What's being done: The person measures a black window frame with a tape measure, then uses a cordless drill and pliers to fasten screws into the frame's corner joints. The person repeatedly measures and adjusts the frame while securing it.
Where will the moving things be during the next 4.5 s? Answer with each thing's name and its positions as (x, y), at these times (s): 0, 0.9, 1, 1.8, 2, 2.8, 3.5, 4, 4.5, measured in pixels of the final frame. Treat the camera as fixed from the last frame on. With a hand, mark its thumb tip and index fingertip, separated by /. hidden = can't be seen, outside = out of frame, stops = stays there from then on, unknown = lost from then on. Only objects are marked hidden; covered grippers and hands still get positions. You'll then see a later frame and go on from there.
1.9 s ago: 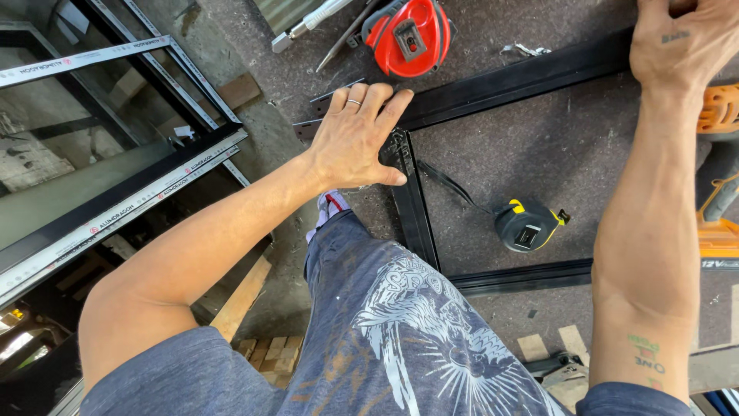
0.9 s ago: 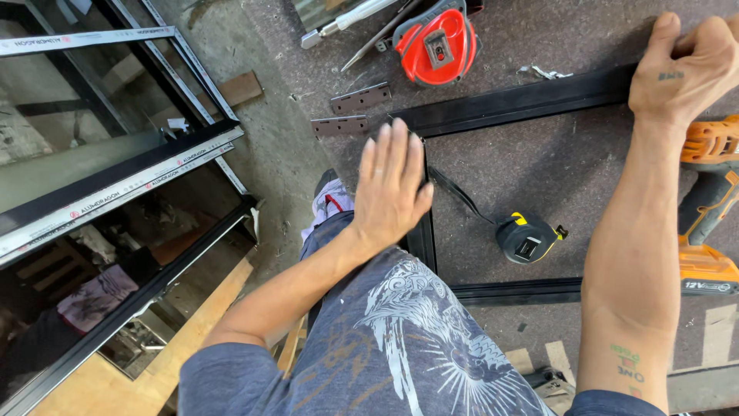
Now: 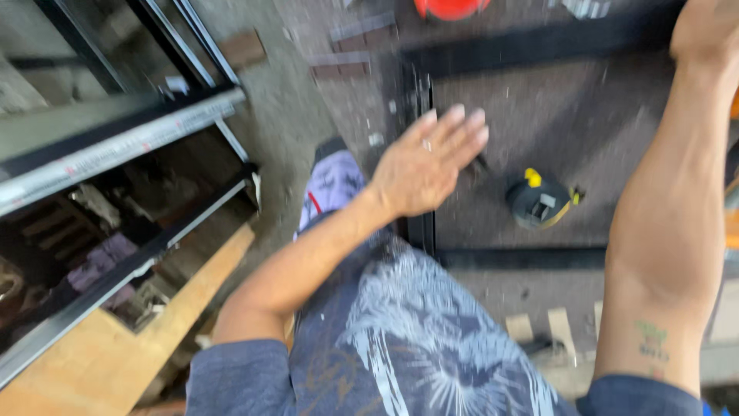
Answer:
orange cordless drill: (733, 173) (733, 173) (733, 173) (733, 173) (733, 173) (733, 173) (733, 173) outside outside
left hand: (451, 172)/(482, 126) (471, 125)/(483, 73) (497, 105)/(494, 43) (508, 100)/(498, 44) (511, 99)/(499, 47) (584, 90)/(563, 37) (564, 81)/(543, 57) (594, 105)/(569, 84) (613, 121)/(591, 107)
right hand: outside/(706, 18) outside/(707, 26) (682, 5)/(697, 40) (561, 88)/(583, 48) (633, 69)/(664, 61) (640, 65)/(669, 66) outside outside outside

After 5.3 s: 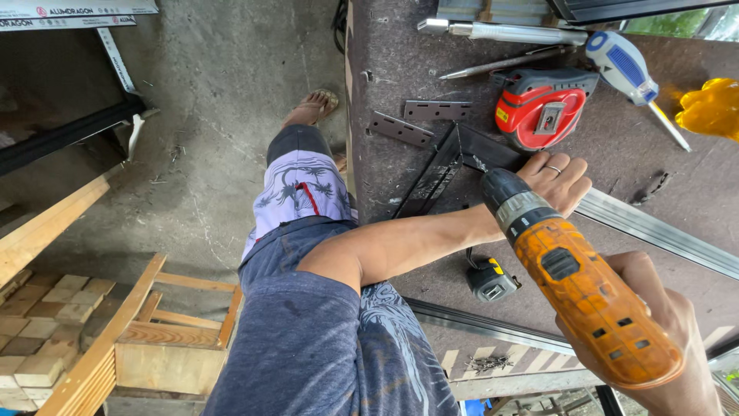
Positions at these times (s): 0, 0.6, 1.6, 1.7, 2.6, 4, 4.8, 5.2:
orange cordless drill: (583, 295) (557, 284) (553, 274) (550, 275) (669, 368) (662, 296) stops
small metal rivet: hidden hidden hidden hidden hidden (513, 329) (513, 244) (512, 141)
left hand: (576, 198)/(570, 187) (570, 204)/(568, 188) (568, 204)/(564, 191) (566, 205)/(563, 191) (566, 189)/(562, 176) (585, 174)/(566, 148) (619, 202)/(613, 187) (609, 169)/(598, 158)
right hand: (564, 313)/(581, 281) (567, 307)/(578, 263) (555, 303)/(570, 264) (550, 302)/(560, 264) (605, 389)/(611, 380) (519, 335)/(520, 336) (555, 212)/(566, 201) (522, 148)/(553, 127)

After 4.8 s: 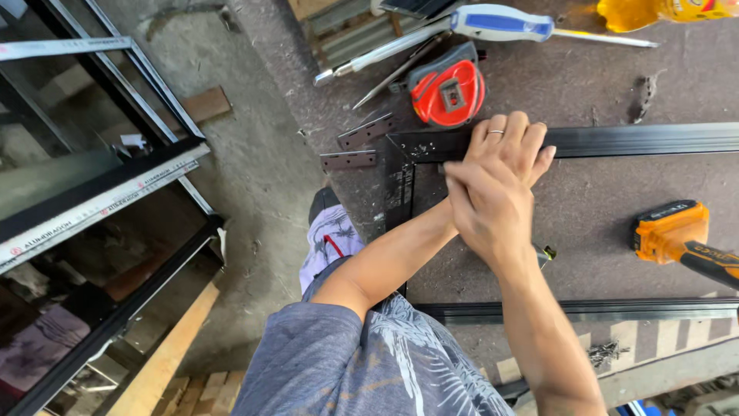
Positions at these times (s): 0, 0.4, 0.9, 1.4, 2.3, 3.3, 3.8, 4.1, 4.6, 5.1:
teal-handled rivet pliers: (510, 391) (510, 391) (510, 391) (510, 391) (513, 252) (475, 208) (526, 235) (525, 228) (498, 220) (502, 222)
small metal rivet: (492, 226) (399, 140) (415, 154) (432, 170) (432, 170) hidden hidden hidden hidden hidden
left hand: (549, 148)/(529, 137) (513, 122)/(491, 118) (524, 128)/(505, 120) (554, 127)/(538, 110) (564, 168)/(548, 159) (558, 157)/(540, 148) (563, 155)/(543, 145) (568, 155)/(548, 147) (571, 152)/(546, 146) (565, 151)/(538, 147)
right hand: (459, 184)/(458, 172) (407, 141)/(413, 115) (394, 150)/(398, 125) (587, 358)/(620, 362) (495, 283)/(519, 239) (463, 246)/(497, 206) (547, 326)/(546, 249) (523, 302)/(530, 267) (525, 299)/(524, 242) (509, 298)/(507, 242)

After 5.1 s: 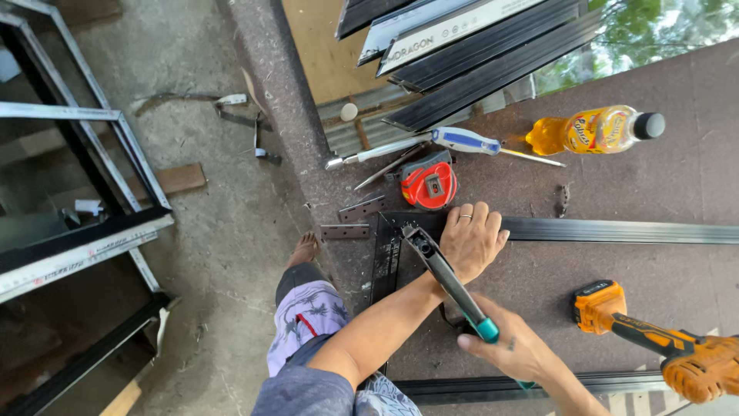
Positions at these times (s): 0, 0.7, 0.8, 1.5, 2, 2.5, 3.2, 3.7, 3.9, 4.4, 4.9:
orange cordless drill: (654, 339) (654, 339) (654, 339) (654, 339) (654, 339) (654, 339) (654, 339) (654, 339) (654, 339) (620, 320) (473, 289)
teal-handled rivet pliers: (450, 283) (438, 268) (441, 273) (448, 252) (449, 268) (444, 278) (569, 342) outside outside (461, 410) (461, 410)
left hand: (506, 236)/(490, 229) (504, 236)/(491, 227) (504, 231)/(491, 221) (507, 232)/(492, 221) (511, 230)/(496, 221) (506, 236)/(491, 225) (502, 228)/(492, 218) (499, 238)/(489, 227) (502, 236)/(492, 223) (490, 228)/(480, 216) (485, 235)/(477, 225)
right hand: (458, 339)/(462, 293) (465, 333)/(473, 282) (456, 322)/(474, 272) (471, 325)/(467, 274) (464, 317)/(476, 303) (469, 336)/(467, 280) (526, 377)/(535, 355) outside outside (608, 303)/(646, 317) (500, 355)/(516, 332)

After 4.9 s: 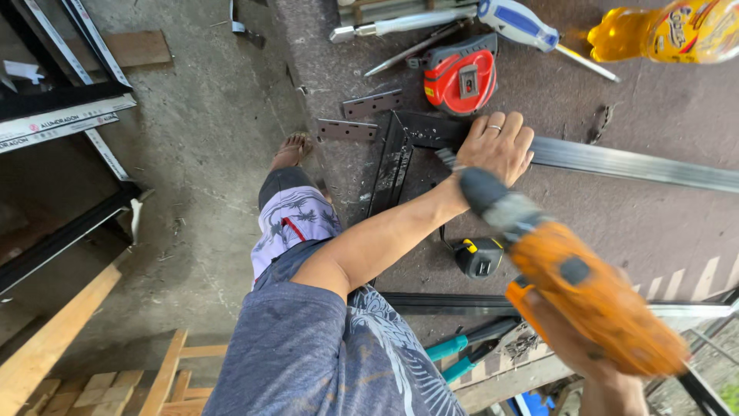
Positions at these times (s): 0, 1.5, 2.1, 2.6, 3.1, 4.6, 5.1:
orange cordless drill: hidden (677, 298) (715, 258) (700, 261) stops
left hand: (527, 153)/(518, 141) (526, 140)/(521, 132) (520, 135)/(514, 117) (517, 136)/(500, 118) (525, 142)/(517, 125) (519, 151)/(509, 140) (532, 123)/(524, 107)
right hand: (539, 299)/(561, 274) (617, 315)/(643, 285) (626, 212)/(630, 211) (577, 292)/(575, 292) (599, 315)/(603, 319) (395, 157)/(393, 145) (493, 261)/(528, 252)

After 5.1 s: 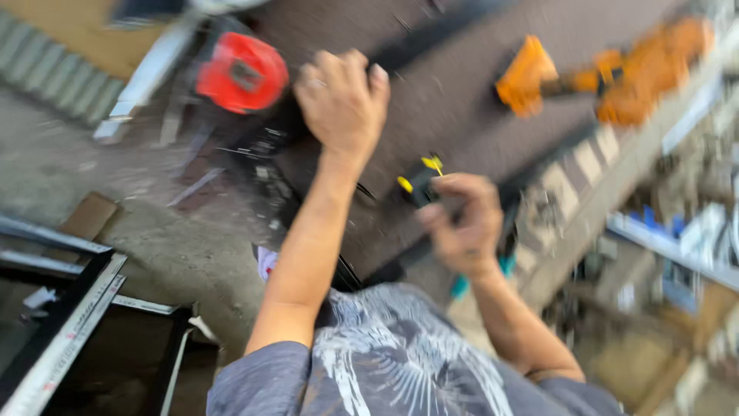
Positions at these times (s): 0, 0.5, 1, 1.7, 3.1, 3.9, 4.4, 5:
teal-handled rivet pliers: (491, 260) (524, 249) (445, 204) (368, 167) (406, 152) (392, 163) (389, 173) (412, 160)
left hand: (375, 65)/(354, 57) (393, 61)/(370, 56) (421, 69)/(398, 64) (413, 66)/(393, 62) (408, 57)/(394, 57) (402, 74)/(392, 75) (408, 80)/(393, 79) (413, 68)/(403, 68)
right hand: (421, 212)/(443, 188) (511, 243)/(548, 225) (424, 245)/(437, 200) (355, 204)/(347, 160) (428, 206)/(433, 181) (409, 224)/(396, 157) (405, 223)/(402, 185) (427, 235)/(417, 162)

